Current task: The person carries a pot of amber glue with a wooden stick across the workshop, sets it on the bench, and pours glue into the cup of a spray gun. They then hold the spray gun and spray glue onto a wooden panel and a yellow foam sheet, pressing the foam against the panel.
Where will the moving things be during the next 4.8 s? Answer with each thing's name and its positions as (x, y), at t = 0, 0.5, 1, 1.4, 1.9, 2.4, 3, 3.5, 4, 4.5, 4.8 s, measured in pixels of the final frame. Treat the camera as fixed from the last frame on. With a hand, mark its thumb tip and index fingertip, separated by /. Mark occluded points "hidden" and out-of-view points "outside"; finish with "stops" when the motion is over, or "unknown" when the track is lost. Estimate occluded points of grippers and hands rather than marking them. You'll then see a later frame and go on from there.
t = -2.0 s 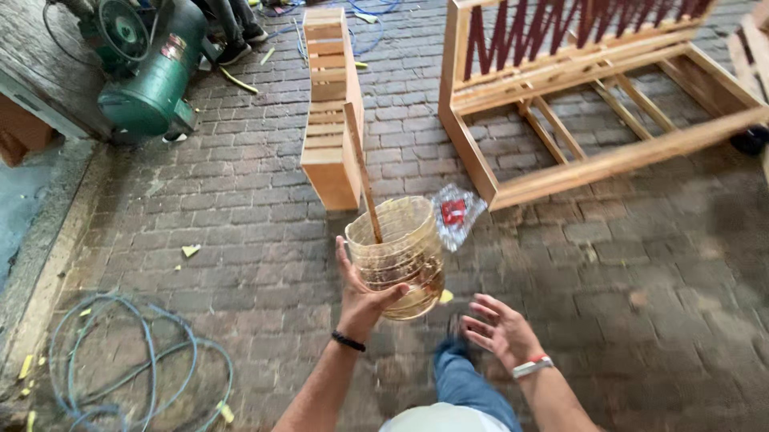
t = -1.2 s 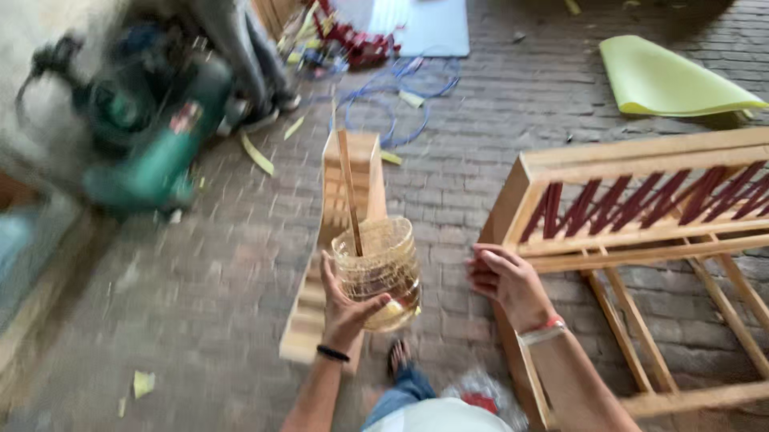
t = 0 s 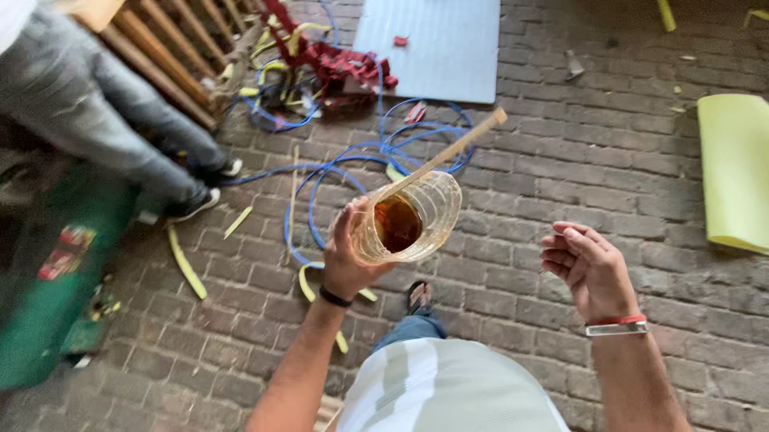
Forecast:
clear ribbed plastic glue pot with wooden stick: (402, 220) (477, 5) outside outside outside outside outside outside outside outside outside
left hand: (402, 257)/(347, 204) (466, 55)/outside outside outside outside outside outside outside outside outside outside
right hand: (573, 232)/(560, 228) (619, 70)/(607, 74) outside outside outside outside outside outside outside outside outside

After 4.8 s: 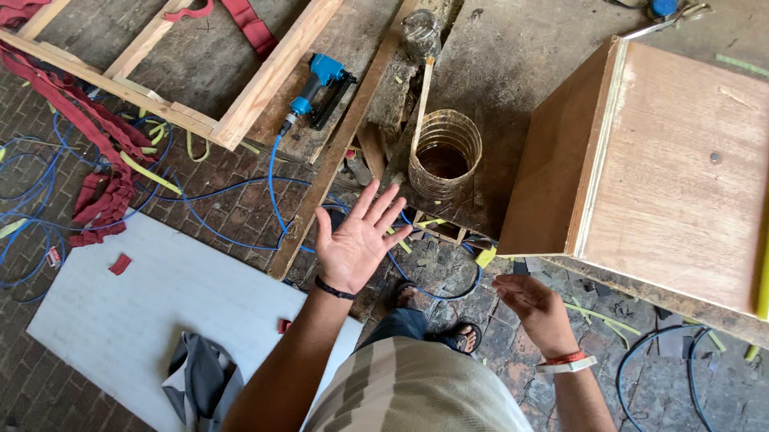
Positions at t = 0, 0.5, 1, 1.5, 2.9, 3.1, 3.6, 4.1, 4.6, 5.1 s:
left hand: (314, 208)/(376, 183) (638, 228)/(651, 170) outside outside outside outside outside outside/(586, 293) outside/(452, 338) (451, 339)/(465, 268)
right hand: (502, 294)/(498, 279) (670, 344)/(669, 325) outside outside outside outside outside (568, 392)/(537, 388) (422, 417)/(423, 427) (441, 308)/(439, 344)

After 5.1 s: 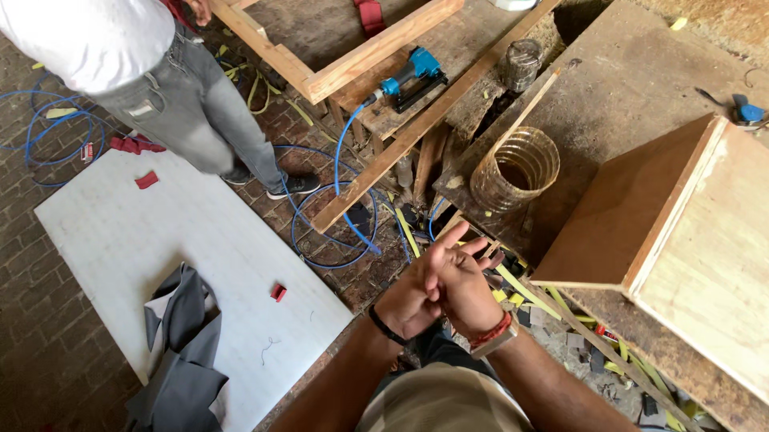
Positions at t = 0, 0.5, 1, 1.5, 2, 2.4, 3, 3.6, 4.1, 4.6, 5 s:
glue-crusted spray gun with metal cup: (520, 66) (520, 66) (520, 66) (525, 84) (524, 87) (443, 77) (435, 187) (404, 202) (384, 208) (415, 206) (421, 207)
round dark metal spray cup lid: (524, 53) (524, 53) (524, 53) (527, 77) (527, 81) (434, 43) (440, 145) (395, 167) (367, 176) (415, 186) (412, 176)
left hand: (439, 254)/(463, 226) (383, 164)/(440, 143) (447, 154)/(469, 145) (521, 114)/(529, 61) (521, 114)/(556, 60) (436, 110)/(457, 8) (391, 222)/(434, 128) (371, 221)/(433, 150) (340, 219)/(409, 151) (373, 223)/(448, 110) (390, 221)/(446, 159)
right hand: (435, 247)/(422, 277) (473, 142)/(447, 141) (504, 116)/(470, 131) (457, 153)/(445, 157) (457, 198)/(449, 200) (396, 191)/(447, 159) (428, 254)/(451, 219) (412, 268)/(428, 231) (404, 263)/(411, 226) (417, 264)/(432, 233) (428, 262)/(443, 230)

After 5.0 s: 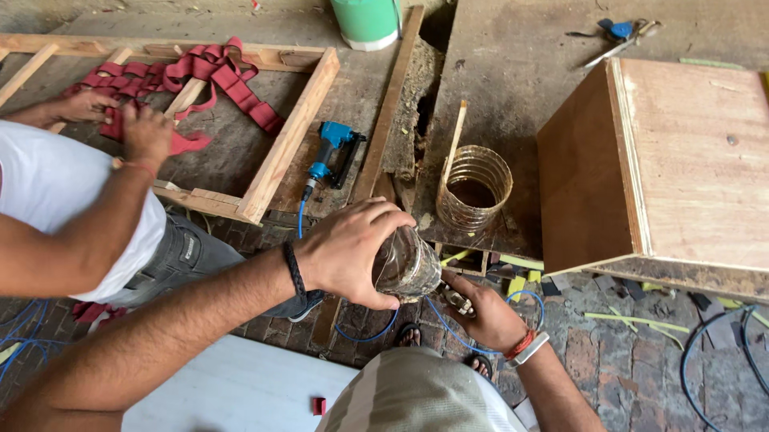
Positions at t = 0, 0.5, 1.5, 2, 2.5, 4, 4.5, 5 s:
clear ribbed plastic glue pot with wooden stick: (473, 188) (473, 188) (473, 188) (473, 188) (473, 188) (492, 164) (533, 183) (645, 250)
glue-crusted spray gun with metal cup: (412, 270) (429, 276) (763, 400) (526, 260) (355, 262) (341, 215) (399, 211) (494, 231)
round dark metal spray cup lid: (390, 254) (396, 209) (752, 181) stops
left hand: (392, 304)/(409, 216) (382, 255)/(401, 184) (608, 208)/(598, 196) (509, 324)/(507, 293) (394, 322)/(386, 300) (368, 291)/(366, 269) (380, 263)/(382, 256) (430, 271)/(435, 261)
right hand: (445, 309)/(440, 270) (461, 315)/(456, 280) (658, 413)/(675, 403) (484, 311)/(524, 265) (444, 271)/(478, 258) (453, 206)/(515, 199) (506, 242)/(560, 215) (639, 347)/(751, 265)

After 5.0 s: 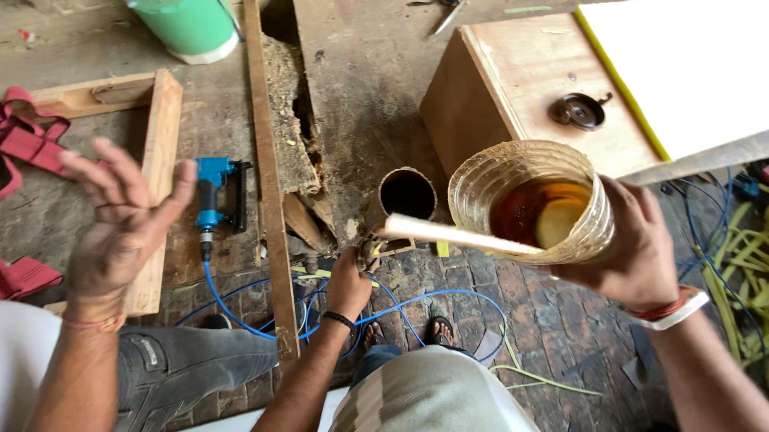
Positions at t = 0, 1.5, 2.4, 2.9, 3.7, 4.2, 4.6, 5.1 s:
clear ribbed plastic glue pot with wooden stick: (532, 204) (561, 191) (567, 178) (564, 158) (563, 151) (554, 164) (557, 168) (554, 144)
glue-crusted spray gun with metal cup: (400, 209) (446, 211) (451, 212) (453, 203) (455, 199) (450, 196) (444, 195) (452, 197)
left hand: (359, 268)/(359, 257) (399, 278)/(399, 259) (403, 276)/(402, 253) (406, 273)/(409, 254) (404, 267)/(411, 255) (403, 269)/(408, 246) (399, 270)/(403, 245) (409, 264)/(416, 250)
right hand: (545, 268)/(592, 177) (608, 236)/(608, 128) (623, 227)/(610, 106) (627, 214)/(620, 81) (630, 197)/(621, 66) (600, 220)/(619, 94) (593, 222)/(631, 101) (618, 192)/(612, 63)

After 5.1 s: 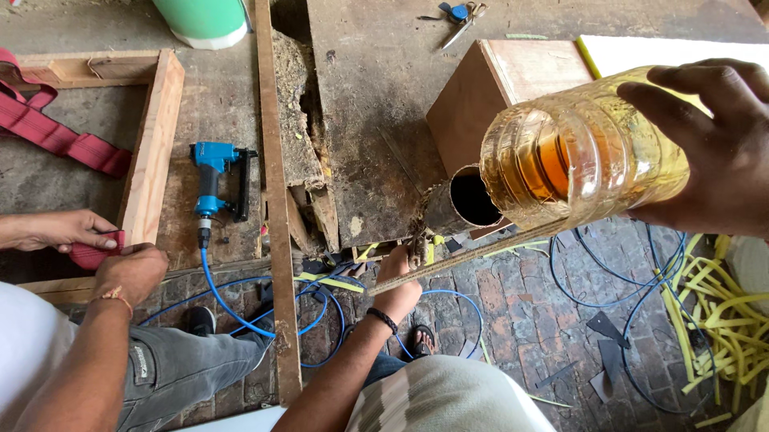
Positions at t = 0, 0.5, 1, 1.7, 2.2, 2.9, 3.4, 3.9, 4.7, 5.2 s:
clear ribbed plastic glue pot with wooden stick: (583, 154) (585, 151) (585, 158) (584, 131) (570, 151) (558, 145) (494, 116) (372, 52) (335, 70) (335, 70)
glue-crusted spray gun with metal cup: (454, 205) (456, 204) (454, 203) (455, 201) (448, 200) (423, 207) (386, 190) (297, 203) (294, 215) (396, 165)
left hand: (408, 268)/(417, 254) (417, 269)/(418, 256) (405, 268)/(416, 258) (410, 269)/(414, 255) (400, 269)/(408, 247) (379, 275)/(387, 251) (358, 267)/(364, 246) (314, 270)/(315, 252) (310, 261)/(305, 251) (393, 249)/(398, 230)
right hand: (623, 205)/(631, 90) (627, 200)/(629, 88) (611, 208)/(639, 101) (616, 184)/(623, 69) (596, 204)/(632, 92) (574, 220)/(594, 114) (523, 165)/(500, 100) (366, 66)/(387, 47) (344, 87)/(375, 90) (370, 244)/(403, 198)

